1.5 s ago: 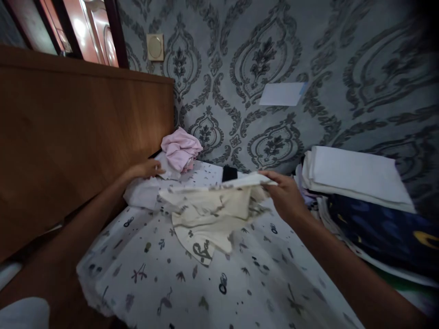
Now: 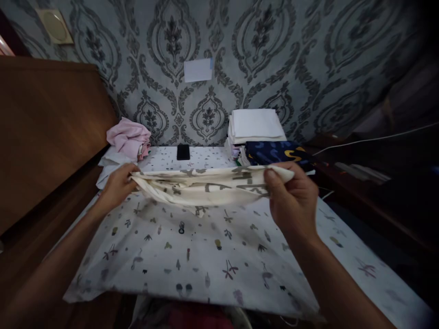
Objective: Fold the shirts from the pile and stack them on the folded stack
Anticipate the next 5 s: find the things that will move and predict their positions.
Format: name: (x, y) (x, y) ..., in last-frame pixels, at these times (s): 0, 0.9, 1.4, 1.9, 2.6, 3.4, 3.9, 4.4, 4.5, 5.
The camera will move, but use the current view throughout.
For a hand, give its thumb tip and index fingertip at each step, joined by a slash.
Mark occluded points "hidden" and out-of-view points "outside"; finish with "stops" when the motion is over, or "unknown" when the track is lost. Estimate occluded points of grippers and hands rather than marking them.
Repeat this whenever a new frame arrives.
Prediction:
cream shirt with grey lettering: (202, 187) (191, 235) (188, 220) (221, 205) (224, 198) (220, 121) (205, 203) (200, 213) stops
left hand: (137, 180)/(141, 175) (149, 244)/(149, 244) (122, 208)/(124, 209) (187, 189)/(187, 188) (154, 186)/(150, 184) (159, 113)/(153, 112) (156, 214)/(156, 213) (158, 244)/(156, 240) (157, 251)/(159, 241) (205, 262)/(214, 257)
right hand: (266, 168)/(268, 173) (199, 208)/(195, 199) (212, 172)/(218, 174) (277, 214)/(298, 227) (338, 209)/(337, 211) (287, 129)/(289, 146) (254, 252)/(248, 269) (259, 279)/(248, 289) (257, 283)/(247, 291) (255, 279)/(239, 265)

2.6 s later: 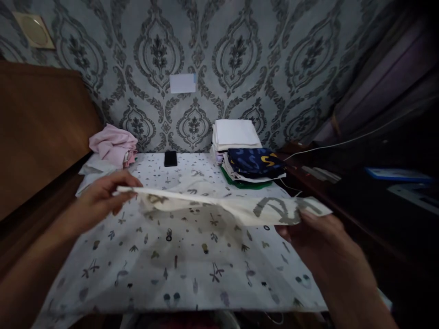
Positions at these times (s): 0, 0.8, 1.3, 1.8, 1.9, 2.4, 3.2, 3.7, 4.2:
cream shirt with grey lettering: (206, 201) (201, 131) (191, 208) (186, 218) (185, 217) (184, 219) (185, 214) (187, 216) (185, 220)
left hand: (140, 193)/(135, 192) (145, 123)/(139, 121) (142, 222)/(142, 222) (143, 253)/(142, 249) (143, 261)/(146, 251) (192, 267)/(200, 261) (199, 253)/(202, 254) (196, 250)/(207, 241) (170, 187)/(168, 180)
right hand: (295, 205)/(296, 208) (256, 140)/(259, 154) (235, 251)/(231, 268) (241, 277)/(233, 289) (240, 281)/(231, 291) (238, 278)/(224, 266) (240, 243)/(236, 245) (232, 243)/(224, 241) (190, 184)/(192, 177)

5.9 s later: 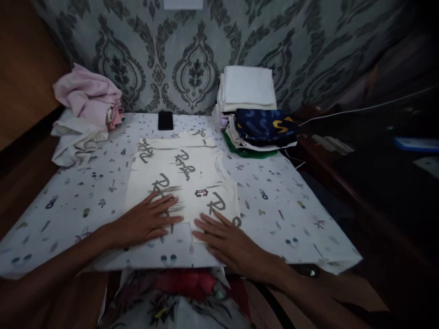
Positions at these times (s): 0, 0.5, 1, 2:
cream shirt with grey lettering: (182, 183) (182, 189) (185, 189) (185, 194)
left hand: (167, 231)/(184, 218) (178, 193)/(187, 178) (164, 142)/(166, 138) (147, 169)/(152, 172)
right hand: (209, 248)/(192, 233) (194, 191)/(184, 176) (200, 133)/(200, 129) (224, 171)/(218, 171)

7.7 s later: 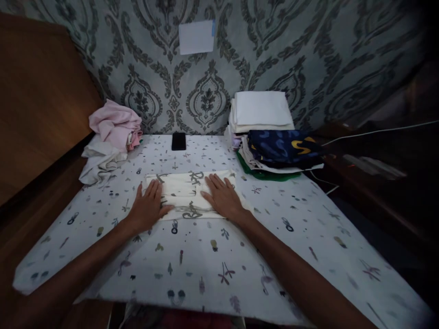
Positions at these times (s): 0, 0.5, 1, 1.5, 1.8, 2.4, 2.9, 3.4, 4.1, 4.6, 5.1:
cream shirt with grey lettering: (189, 195) (191, 195) (188, 196) (193, 193) (201, 192) (211, 195) (209, 194) (208, 194) (203, 196) (211, 193) (228, 193)
left hand: (174, 204)/(165, 183) (177, 189)/(168, 173) (156, 176)/(158, 174) (153, 175)/(151, 174) (166, 163)/(165, 159) (194, 168)/(192, 170) (191, 194)/(194, 181) (189, 175)/(188, 165) (177, 202)/(179, 191) unknown
right hand: (201, 191)/(205, 178) (203, 191)/(205, 178) (193, 190)/(194, 183) (153, 216)/(149, 215) (173, 208)/(173, 209) (193, 206)/(195, 210) (190, 201)/(184, 203) (189, 201)/(185, 203) (193, 177)/(191, 171) (216, 171)/(205, 170) (244, 175)/(221, 170)

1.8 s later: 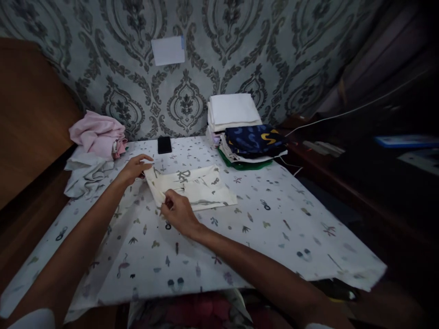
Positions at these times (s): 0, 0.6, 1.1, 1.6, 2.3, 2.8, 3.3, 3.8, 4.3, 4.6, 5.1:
cream shirt with grey lettering: (189, 188) (198, 190) (196, 189) (196, 190) (192, 192) (199, 189) (213, 186) (214, 185) (215, 181) (215, 182) (209, 188)
left hand: (154, 165)/(152, 162) (180, 168)/(179, 170) (180, 192)/(182, 180) (177, 175)/(175, 166) (168, 200)/(168, 190) unknown
right hand: (164, 206)/(165, 206) (183, 201)/(185, 205) (180, 197)/(175, 199) (179, 197)/(175, 200) (180, 176)/(178, 172) (200, 168)/(190, 168) (225, 168)/(205, 166) (222, 161)/(213, 162) unknown

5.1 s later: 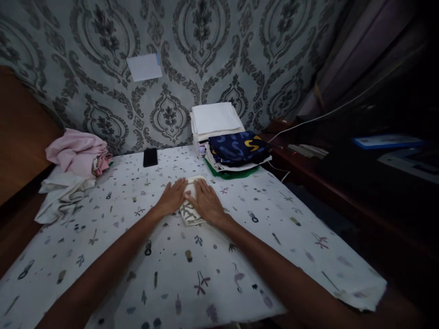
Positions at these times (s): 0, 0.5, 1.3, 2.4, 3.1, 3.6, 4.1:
left hand: (188, 192)/(189, 183) (182, 178)/(180, 180) (193, 214)/(191, 213) (185, 225)/(191, 220) (209, 246)/(216, 226) (193, 203)/(183, 199) (181, 205)/(174, 196)
right hand: (184, 194)/(192, 181) (185, 191)/(191, 178) (186, 192)/(193, 181) (189, 191)/(194, 180) (192, 186)/(190, 178) (190, 184)/(190, 179) (207, 184)/(210, 182)

